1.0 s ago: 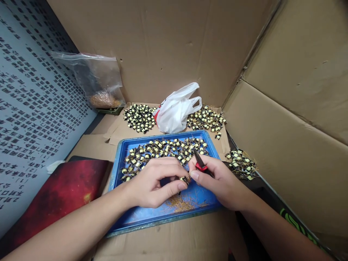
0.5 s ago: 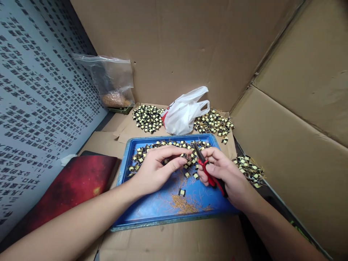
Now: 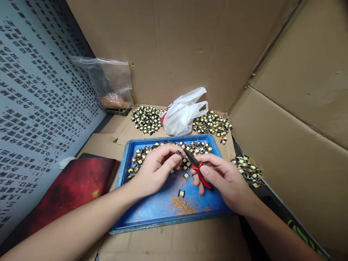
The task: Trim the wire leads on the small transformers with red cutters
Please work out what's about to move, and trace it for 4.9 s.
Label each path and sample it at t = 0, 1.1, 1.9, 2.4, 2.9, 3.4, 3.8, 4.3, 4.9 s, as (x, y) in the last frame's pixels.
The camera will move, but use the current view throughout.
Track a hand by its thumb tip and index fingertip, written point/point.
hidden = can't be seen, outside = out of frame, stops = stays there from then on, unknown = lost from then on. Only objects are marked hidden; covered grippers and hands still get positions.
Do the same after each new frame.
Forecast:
left hand: (182, 156)/(185, 157) (182, 155)/(191, 145) (182, 155)/(190, 144) (185, 155)/(186, 151) (185, 156)/(186, 153) (183, 153)/(185, 150) (182, 152)/(184, 149) (184, 154)/(185, 150) (187, 156)/(186, 153)

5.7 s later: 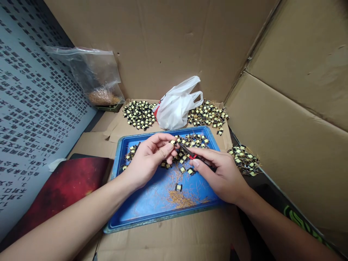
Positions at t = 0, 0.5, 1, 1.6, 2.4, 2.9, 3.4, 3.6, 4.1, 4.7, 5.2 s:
left hand: (176, 145)/(176, 141) (178, 147)/(177, 142) (177, 147)/(176, 141) (178, 146)/(176, 141) (177, 151)/(177, 144) (178, 151)/(179, 144) (179, 150)/(178, 146) (178, 146)/(176, 142) (178, 149)/(177, 142) (179, 150)/(179, 146) (180, 150)/(179, 147)

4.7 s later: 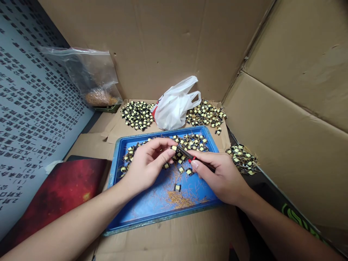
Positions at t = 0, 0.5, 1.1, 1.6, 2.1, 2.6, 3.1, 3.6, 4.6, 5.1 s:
red and black cutters: (194, 159) (194, 160) (194, 158) (195, 156) (196, 155) (194, 160) (193, 156) (198, 160) (194, 162) (208, 165)
small yellow and black transformer: (175, 149) (174, 148) (173, 146) (169, 138) (164, 132) hidden hidden hidden hidden hidden
small yellow and black transformer: hidden hidden hidden hidden hidden hidden hidden hidden (170, 170) (181, 174)
left hand: (177, 151)/(177, 147) (178, 151)/(178, 147) (175, 148)/(176, 144) (172, 142)/(171, 141) (167, 137)/(164, 133) (143, 110)/(140, 112) (158, 137)/(151, 141) (166, 168)/(163, 169) (169, 172)/(165, 175) (177, 177)/(180, 174)
right hand: (192, 161)/(183, 152) (192, 162)/(182, 153) (193, 161)/(183, 151) (193, 159)/(186, 149) (194, 158)/(188, 148) (192, 163)/(184, 152) (191, 162)/(184, 149) (193, 164)/(185, 157) (191, 167)/(185, 159) (193, 171)/(191, 167)

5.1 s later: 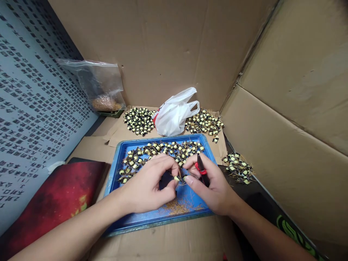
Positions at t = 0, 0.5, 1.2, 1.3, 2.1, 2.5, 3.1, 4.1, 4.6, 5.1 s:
red and black cutters: (203, 172) (200, 177) (200, 178) (200, 178) (199, 169) (201, 169) (196, 170) stops
left hand: (173, 182)/(175, 179) (173, 180)/(174, 179) (177, 182)/(175, 181) (179, 181)/(175, 181) (183, 176)/(180, 182) (183, 174)/(180, 180) (184, 172)/(179, 177) (184, 177)/(179, 194) (186, 182)/(178, 197) (185, 182)/(175, 195)
right hand: (188, 177)/(186, 173) (186, 181)/(178, 176) (183, 182)/(182, 178) (183, 184)/(183, 181) (184, 175)/(190, 180) (182, 175)/(188, 178) (181, 176)/(189, 180) (182, 177)/(188, 182) (181, 180)/(189, 182) (180, 179)/(189, 183)

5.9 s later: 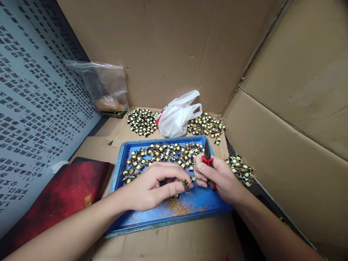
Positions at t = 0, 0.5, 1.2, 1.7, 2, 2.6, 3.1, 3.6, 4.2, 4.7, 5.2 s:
red and black cutters: (208, 163) (198, 166) (194, 167) (194, 167) (194, 166) (195, 169) (195, 171) (194, 167) (194, 168) (195, 170) (194, 167)
small yellow and black transformer: (184, 184) (174, 156) (173, 158) (176, 158) (176, 157) (176, 160) (176, 162) (174, 157) (176, 159) (177, 162) (175, 157)
left hand: (187, 186)/(192, 190) (177, 158)/(182, 157) (177, 162)/(179, 161) (177, 162)/(179, 154) (176, 161)/(180, 153) (176, 163)/(182, 157) (180, 165)/(182, 162) (177, 158)/(180, 154) (177, 163)/(182, 155) (180, 164)/(184, 162) (178, 159)/(182, 155)
right hand: (197, 165)/(202, 171) (193, 170)/(191, 162) (190, 172)/(188, 164) (191, 170)/(188, 162) (191, 170)/(188, 163) (191, 170)/(189, 170) (192, 172)/(190, 175) (191, 168)/(190, 168) (190, 170)/(189, 168) (193, 171)/(193, 178) (191, 169)/(189, 169)

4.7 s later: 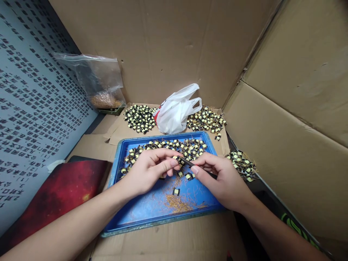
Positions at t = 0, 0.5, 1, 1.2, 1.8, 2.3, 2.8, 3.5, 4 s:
left hand: (180, 161)/(183, 159) (177, 156)/(181, 151) (177, 156)/(181, 151) (178, 157)/(181, 151) (177, 157)/(181, 150) (176, 160)/(181, 151) (179, 161)/(182, 158) (175, 155)/(180, 146) (175, 157)/(181, 148)
right hand: (193, 168)/(193, 175) (191, 165)/(189, 166) (192, 166)/(189, 165) (192, 167)/(190, 165) (191, 166)/(190, 165) (190, 166)/(189, 166) (191, 168)/(190, 170) (191, 164)/(189, 161) (191, 165)/(189, 161)

